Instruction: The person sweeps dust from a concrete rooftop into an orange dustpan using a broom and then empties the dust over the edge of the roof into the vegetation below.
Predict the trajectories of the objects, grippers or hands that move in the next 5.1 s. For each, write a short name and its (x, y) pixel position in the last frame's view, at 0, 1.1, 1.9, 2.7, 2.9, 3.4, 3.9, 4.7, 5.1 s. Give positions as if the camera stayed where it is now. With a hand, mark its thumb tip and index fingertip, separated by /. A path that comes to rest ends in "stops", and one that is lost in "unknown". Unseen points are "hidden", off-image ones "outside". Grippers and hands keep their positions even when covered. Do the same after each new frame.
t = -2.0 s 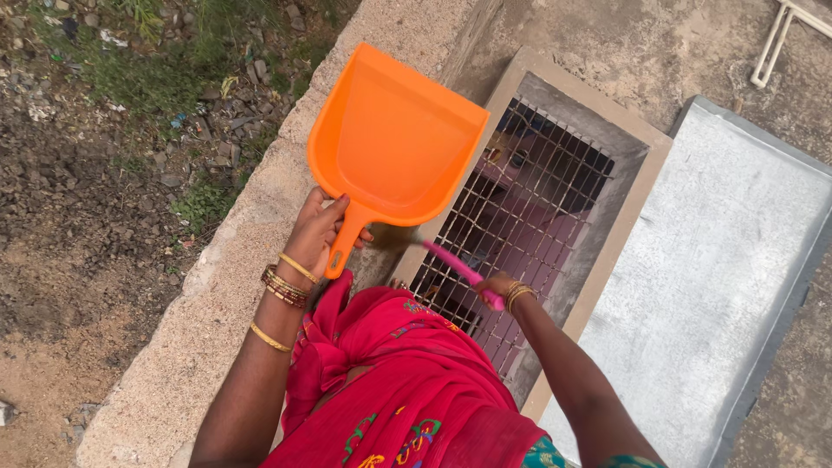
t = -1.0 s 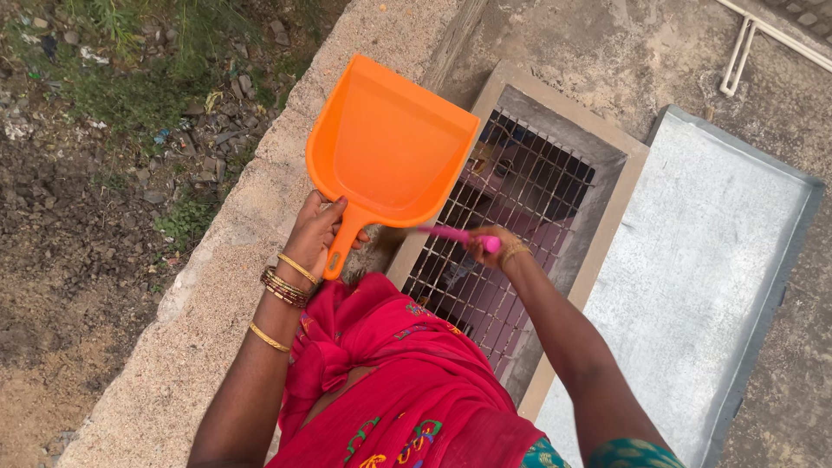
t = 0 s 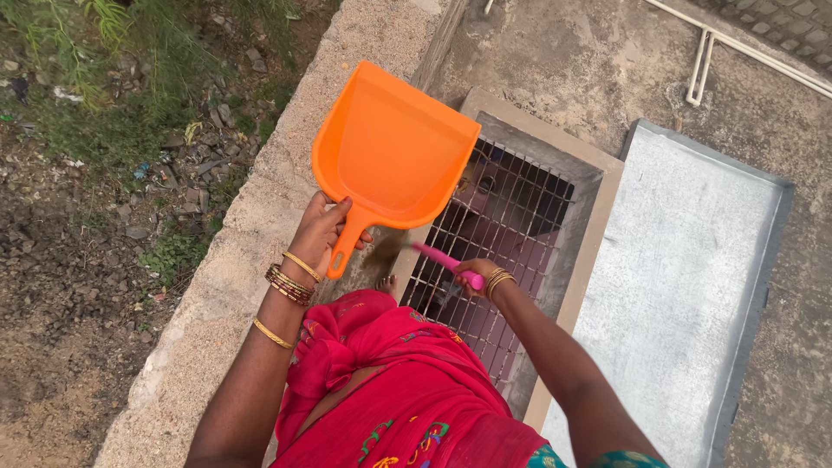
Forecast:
orange dustpan: (391, 156) (409, 102) (379, 88) (395, 70) (402, 75) (391, 74) (392, 77) (392, 86) (396, 93)
broom with pink handle: (428, 252) (447, 207) (420, 240) (432, 248) (444, 224) (445, 193) (433, 211) (419, 236) (454, 171)
left hand: (345, 199)/(349, 195) (365, 141)/(369, 138) (338, 132)/(342, 133) (356, 112)/(357, 114) (362, 117)/(363, 119) (353, 117)/(356, 116) (354, 122)/(355, 121) (354, 130)/(355, 128) (357, 133)/(357, 134)
right hand: (453, 266)/(454, 271) (459, 249)/(461, 254) (454, 257)/(457, 263) (481, 286)/(482, 288) (484, 255)/(487, 259) (471, 258)/(477, 264) (471, 231)/(473, 237) (457, 234)/(454, 239) (459, 179)/(454, 182)

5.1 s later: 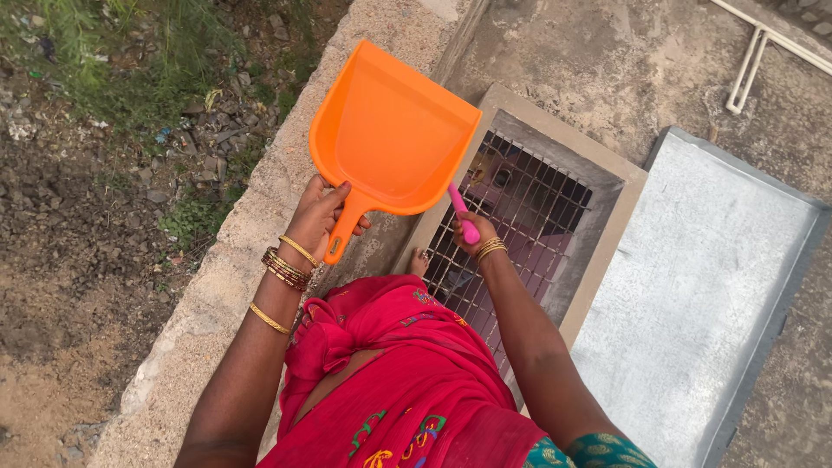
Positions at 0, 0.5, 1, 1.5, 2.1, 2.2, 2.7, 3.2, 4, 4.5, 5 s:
orange dustpan: (390, 140) (377, 133) (389, 127) (392, 91) (439, 51) (444, 48) (453, 43) outside outside outside outside
broom with pink handle: (456, 200) (426, 233) (469, 180) (454, 189) (478, 183) (485, 171) (472, 184) (492, 173) (487, 148) (523, 67) (500, 84)
left hand: (344, 184)/(347, 180) (336, 178)/(339, 178) (349, 172)/(350, 168) (353, 138)/(354, 138) (400, 93)/(400, 92) (404, 90)/(403, 90) (417, 81)/(418, 83) (452, 38)/(449, 42) outside outside outside
right hand: (460, 209)/(455, 212) (454, 259)/(454, 269) (479, 195)/(475, 202) (467, 260)/(472, 267) (517, 232)/(524, 230) (515, 222)/(522, 223) (500, 250)/(507, 244) (533, 209)/(533, 209) (534, 179)/(531, 185) (531, 79)/(527, 85) (533, 139)/(533, 145)

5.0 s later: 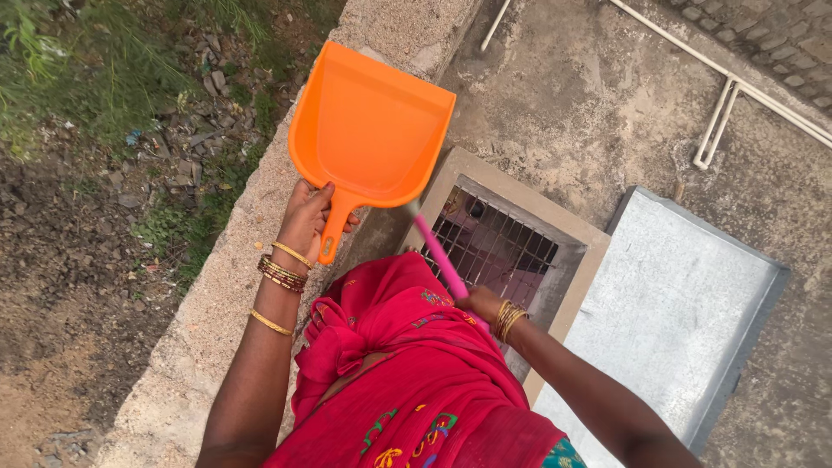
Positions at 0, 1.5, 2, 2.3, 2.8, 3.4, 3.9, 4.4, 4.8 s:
orange dustpan: (369, 137) (380, 126) (369, 145) (348, 166) (338, 185) (358, 183) (341, 184) (355, 182) (339, 188)
broom with pink handle: (426, 234) (476, 189) (431, 276) (433, 271) (438, 227) (435, 241) (455, 232) (426, 292) (460, 234)
left hand: (327, 184)/(331, 182) (343, 177)/(343, 178) (328, 197)/(331, 195) (310, 217)/(314, 214) (301, 238)/(306, 233) (317, 234)/(320, 228) (303, 235)/(307, 230) (312, 233)/(316, 228) (301, 239)/(305, 233)
right hand: (458, 301)/(460, 303) (516, 257)/(521, 246) (475, 315)/(481, 317) (481, 283)/(478, 286) (444, 267)/(444, 273) (461, 240)/(451, 249) (466, 306)/(468, 310) (487, 330)/(486, 322) (482, 316)/(489, 311)

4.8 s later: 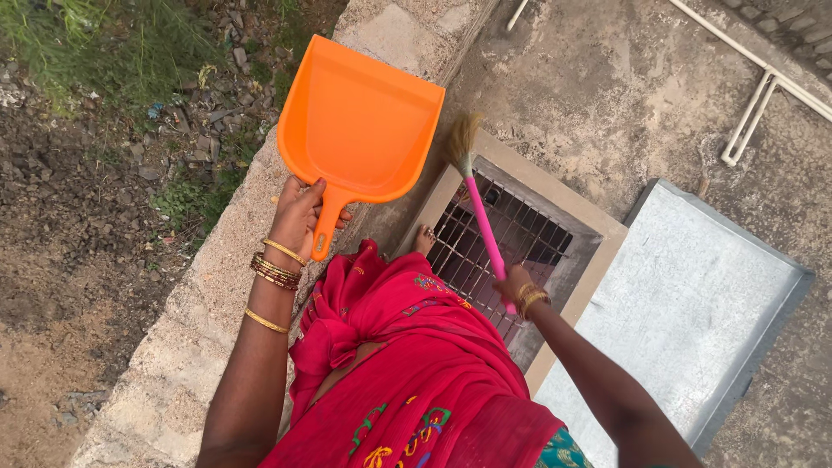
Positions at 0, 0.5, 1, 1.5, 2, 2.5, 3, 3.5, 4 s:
orange dustpan: (359, 131) (376, 129) (355, 134) (378, 135) (356, 137) (392, 129) (381, 132) (390, 140) (392, 127)
broom with pink handle: (476, 202) (436, 275) (473, 207) (443, 277) (457, 217) (444, 247) (472, 222) (453, 249) (462, 229)
left hand: (318, 181)/(322, 177) (333, 177)/(335, 174) (316, 184)/(320, 183) (337, 183)/(338, 180) (319, 186)/(320, 187) (348, 173)/(351, 174) (340, 176)/(342, 176) (348, 182)/(349, 179) (352, 169)/(354, 168)
right hand: (494, 284)/(501, 281) (493, 305)/(490, 292) (490, 295)/(496, 287) (489, 297)/(488, 294) (488, 298)/(492, 284) (515, 298)/(510, 281) (508, 311)/(513, 306) (507, 301)/(507, 284) (505, 320)/(510, 309)

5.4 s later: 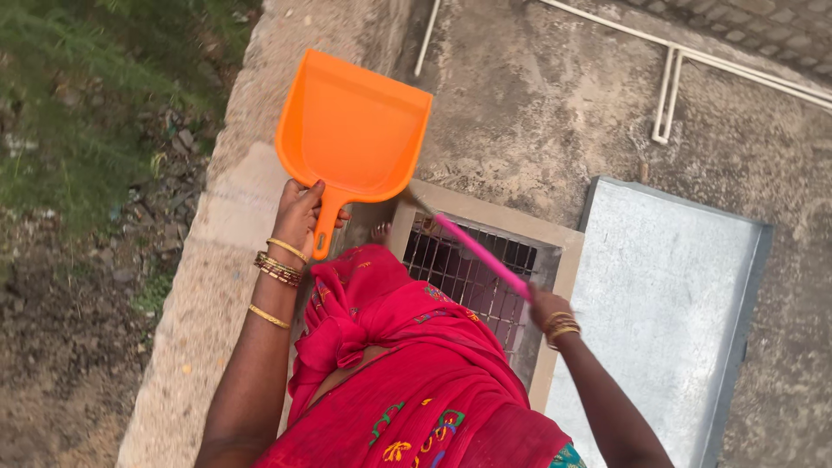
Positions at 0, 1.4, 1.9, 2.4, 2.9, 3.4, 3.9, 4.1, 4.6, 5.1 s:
orange dustpan: (352, 138) outside outside outside outside outside outside outside outside outside
broom with pink handle: (450, 226) (568, 165) (599, 118) (584, 110) (669, 88) (619, 32) (711, 30) (701, 29) (736, 14) (714, 0)
left hand: (317, 181)/(319, 181) outside outside outside outside outside outside outside outside outside
right hand: (533, 303)/(531, 287) (536, 205)/(539, 211) (617, 208)/(623, 208) (598, 175)/(601, 176) (662, 165)/(670, 164) (616, 92)/(624, 100) (678, 79)/(684, 86) (670, 66)/(672, 73) (730, 88)/(738, 89) (742, 66)/(743, 66)

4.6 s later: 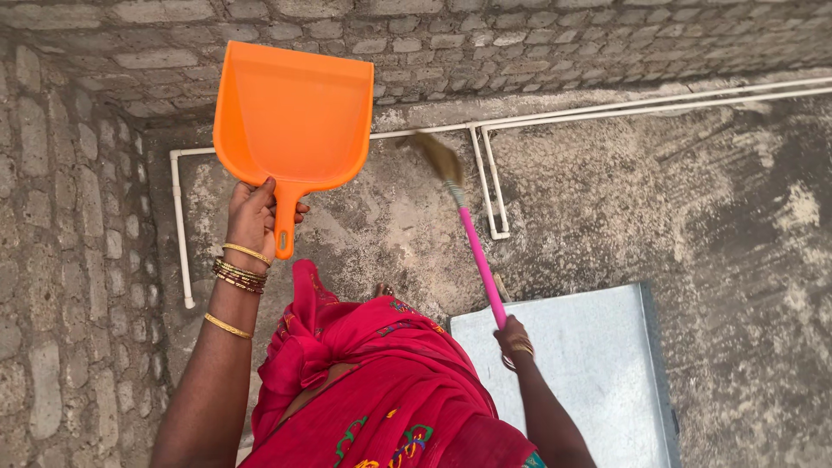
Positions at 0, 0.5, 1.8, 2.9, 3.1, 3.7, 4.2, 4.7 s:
orange dustpan: (294, 127) (299, 125) (227, 117) (122, 137) (147, 143) (181, 208) (161, 238) (192, 241)
broom with pink handle: (465, 216) (436, 203) (429, 197) (367, 167) (372, 169) (366, 169) (392, 158) (370, 181)
left hand: (268, 177)/(272, 175) (280, 170)/(283, 168) (210, 166)/(215, 166) (143, 191)/(145, 187) (169, 196)/(174, 192) (212, 256)/(210, 250) (200, 282)/(200, 272) (225, 289)/(227, 282)
right hand: (490, 326)/(503, 317) (497, 282)/(501, 276) (437, 280)/(445, 278) (463, 238)/(464, 225) (433, 235)/(438, 223) (433, 230)/(436, 215) (464, 214)/(467, 207) (470, 222)/(467, 208)

